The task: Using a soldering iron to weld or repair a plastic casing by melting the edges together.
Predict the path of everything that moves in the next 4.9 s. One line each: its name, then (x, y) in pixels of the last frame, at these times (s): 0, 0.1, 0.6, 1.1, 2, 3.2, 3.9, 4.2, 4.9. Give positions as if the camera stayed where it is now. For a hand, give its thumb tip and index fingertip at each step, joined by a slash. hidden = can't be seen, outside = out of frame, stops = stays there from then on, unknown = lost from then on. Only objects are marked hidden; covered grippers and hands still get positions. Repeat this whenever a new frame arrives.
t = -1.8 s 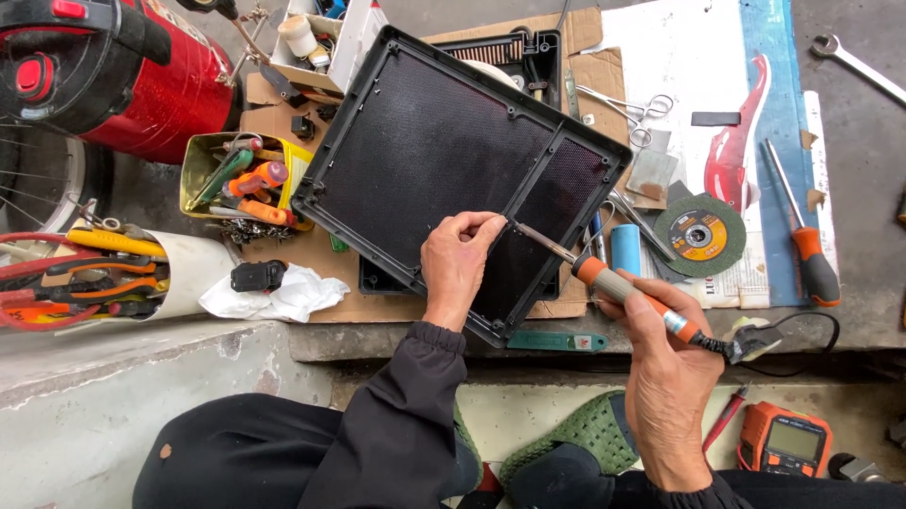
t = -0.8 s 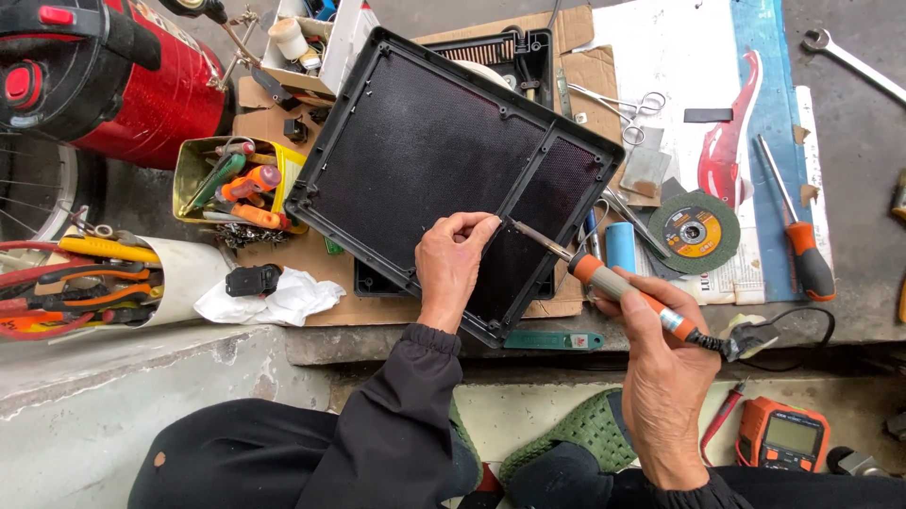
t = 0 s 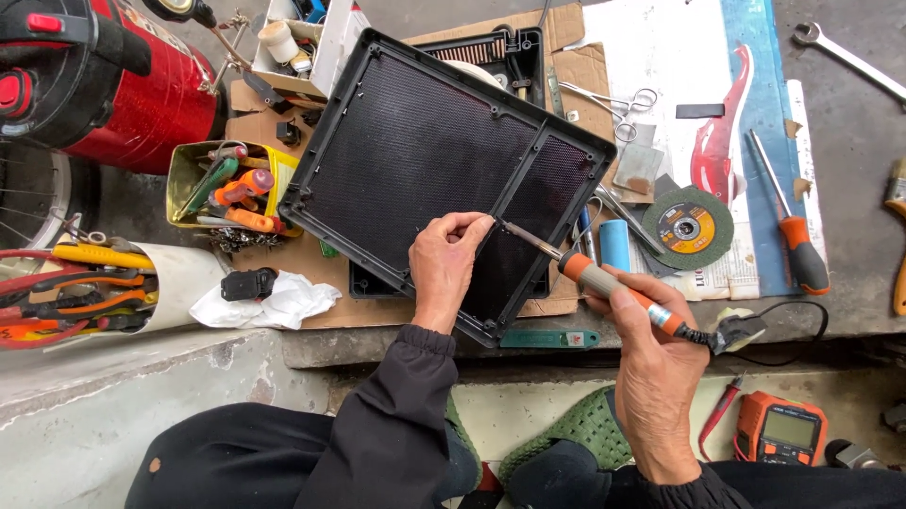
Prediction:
orange and grey soldering iron: (600, 283) (600, 283) (600, 281) (607, 291) (606, 277) (580, 257) (569, 240) (547, 246) (536, 258)
black plastic cooktop cover panel: (446, 184) (446, 184) (446, 184) (446, 184) (451, 211) (456, 201) stops
left hand: (488, 220)/(489, 222) (488, 221)/(489, 222) (487, 221)/(489, 222) (469, 237)/(476, 235) (522, 234)/(523, 239) (516, 176)/(505, 185) (511, 175)/(500, 188) stops
right hand: (620, 290)/(619, 280) (620, 290)/(619, 279) (622, 290)/(619, 278) (633, 306)/(633, 287) (613, 300)/(618, 274) (571, 289)/(584, 255) (570, 265)/(574, 239) (539, 285)/(546, 245) (527, 298)/(528, 259)

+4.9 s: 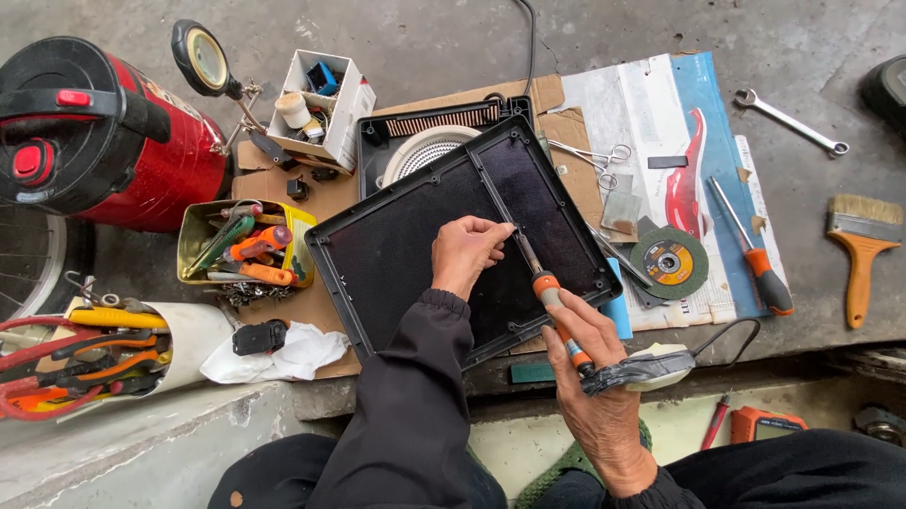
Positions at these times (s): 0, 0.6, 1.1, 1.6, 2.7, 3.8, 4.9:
orange and grey soldering iron: (553, 303) (597, 286) (608, 275) (628, 275) (634, 333) (628, 326) (630, 300)
left hand: (513, 224)/(503, 237) (513, 224)/(502, 237) (512, 225)/(501, 236) (513, 226)/(504, 237) (773, 455)/(783, 398) (724, 457)/(736, 467) (523, 225)/(511, 237)
right hand: (548, 339)/(548, 304) (600, 304)/(609, 281) (626, 277)/(630, 275) (655, 273)/(650, 275) (658, 367)/(666, 342) (673, 367)/(646, 321) (652, 312)/(650, 298)

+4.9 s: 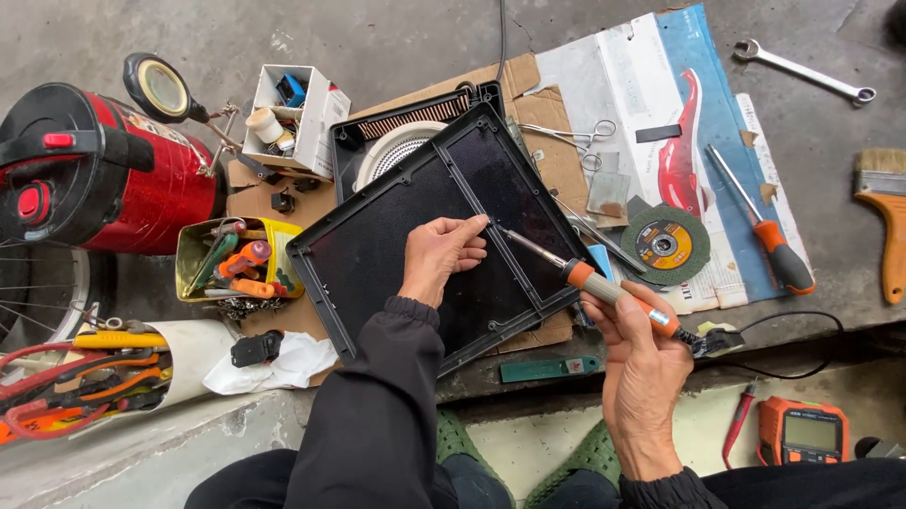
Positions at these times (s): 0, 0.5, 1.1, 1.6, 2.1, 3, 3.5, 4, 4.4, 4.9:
orange and grey soldering iron: (602, 288) (594, 285) (585, 283) (582, 281) (581, 280) (581, 279) (585, 279) (585, 279) (566, 285) (565, 284)
right hand: (623, 301)/(625, 286) (615, 298)/(617, 283) (603, 295)/(604, 283) (598, 296)/(599, 280) (597, 295)/(599, 279) (598, 294)/(599, 278) (601, 294)/(603, 277) (601, 296)/(602, 276) (574, 308)/(575, 285) (575, 308)/(576, 285)

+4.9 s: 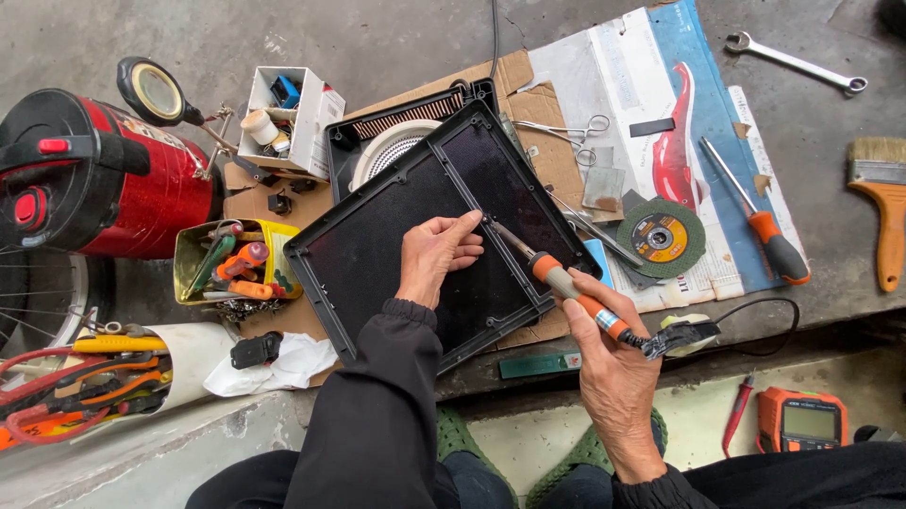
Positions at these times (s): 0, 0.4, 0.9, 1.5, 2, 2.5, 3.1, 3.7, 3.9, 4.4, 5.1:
orange and grey soldering iron: (561, 283) (562, 283) (559, 282) (559, 285) (550, 286) (535, 279) (509, 266) (540, 208) (546, 213) (533, 216) (533, 216)
left hand: (479, 211)/(474, 228) (481, 216)/(474, 231) (482, 218)/(473, 230) (466, 206)/(476, 227) (460, 210)/(473, 227) (456, 215)/(475, 227) (451, 214)/(468, 224) stops
right hand: (572, 306)/(572, 283) (573, 308)/(572, 283) (570, 306)/(569, 281) (570, 308)/(571, 282) (559, 313)/(563, 283) (543, 296)/(554, 276) (513, 279)/(524, 260) (556, 210)/(551, 195) (562, 221)/(560, 217) (553, 227)/(549, 215) (554, 228)/(548, 217)

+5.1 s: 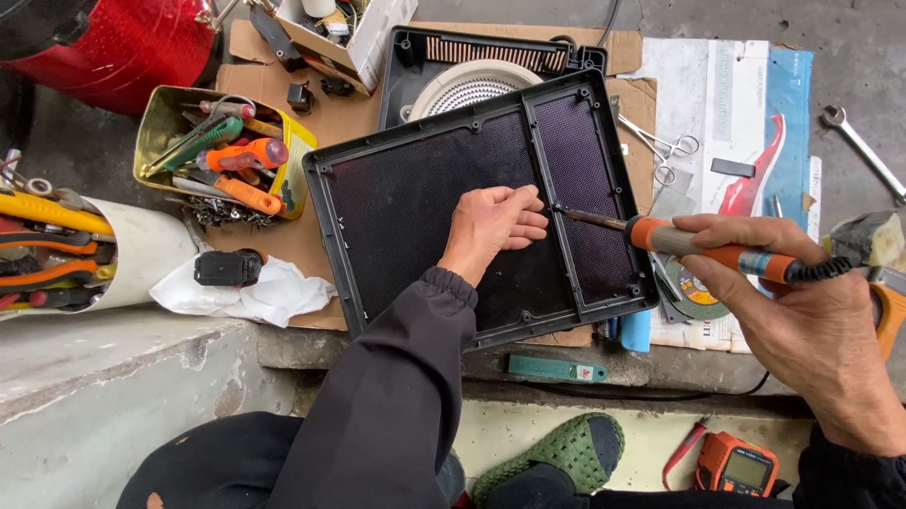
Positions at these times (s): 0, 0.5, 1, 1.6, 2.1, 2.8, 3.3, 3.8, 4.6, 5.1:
orange and grey soldering iron: (675, 240) (671, 244) (670, 245) (670, 248) (671, 239) (714, 220) (712, 215) (711, 212) (714, 214) (764, 237)
left hand: (536, 187)/(544, 208) (537, 188)/(545, 210) (538, 189)/(546, 210) (539, 190)/(546, 212) (539, 195)/(547, 216) (541, 194)/(549, 215) (541, 193)/(547, 215) (540, 193)/(548, 214) (541, 193)/(549, 214) (535, 205)/(545, 223)
right hand: (698, 262)/(696, 247) (694, 262)/(696, 252) (690, 264)/(694, 254) (692, 269)/(687, 253) (663, 243)/(675, 228) (719, 209)/(737, 213) (719, 204)/(730, 200) (720, 204)/(731, 196) (723, 206)/(733, 200) (781, 228)/(795, 231)

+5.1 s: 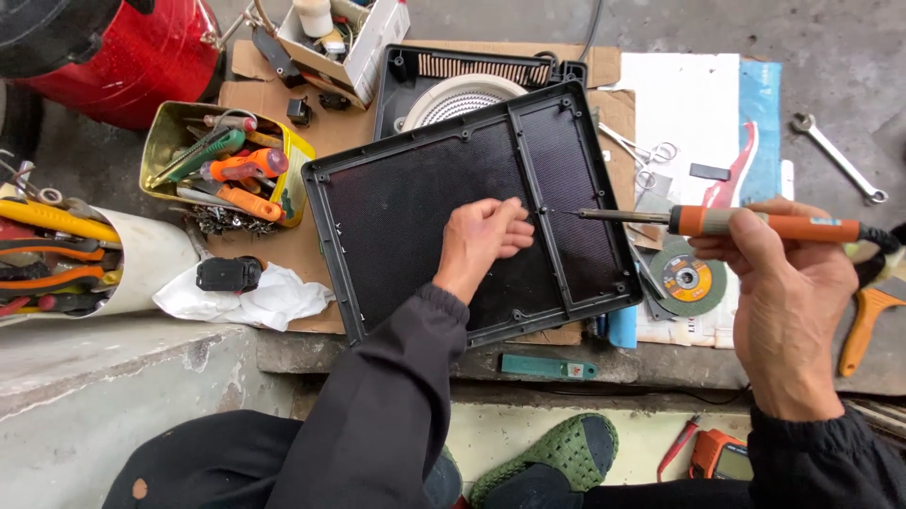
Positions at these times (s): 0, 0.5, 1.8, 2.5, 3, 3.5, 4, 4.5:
orange and grey soldering iron: (725, 222) (632, 365) (766, 361) outside (672, 488) (600, 452) (588, 425) (580, 414)
black plastic cooktop cover panel: (470, 219) (460, 235) (456, 242) (450, 253) (459, 285) (462, 242) stops
left hand: (519, 201)/(529, 220) (485, 348)/(480, 346) (438, 355)/(451, 353) (551, 371)/(538, 358) (475, 429)/(484, 435) (438, 382)/(408, 363) (435, 382)/(411, 357) (434, 381)/(426, 365)
right hand: (739, 213)/(753, 215) (628, 387)/(632, 362) (768, 366)/(785, 343) outside/(760, 495) outside/(679, 492) (602, 464)/(608, 447) (586, 438)/(598, 421) (589, 429)/(583, 416)

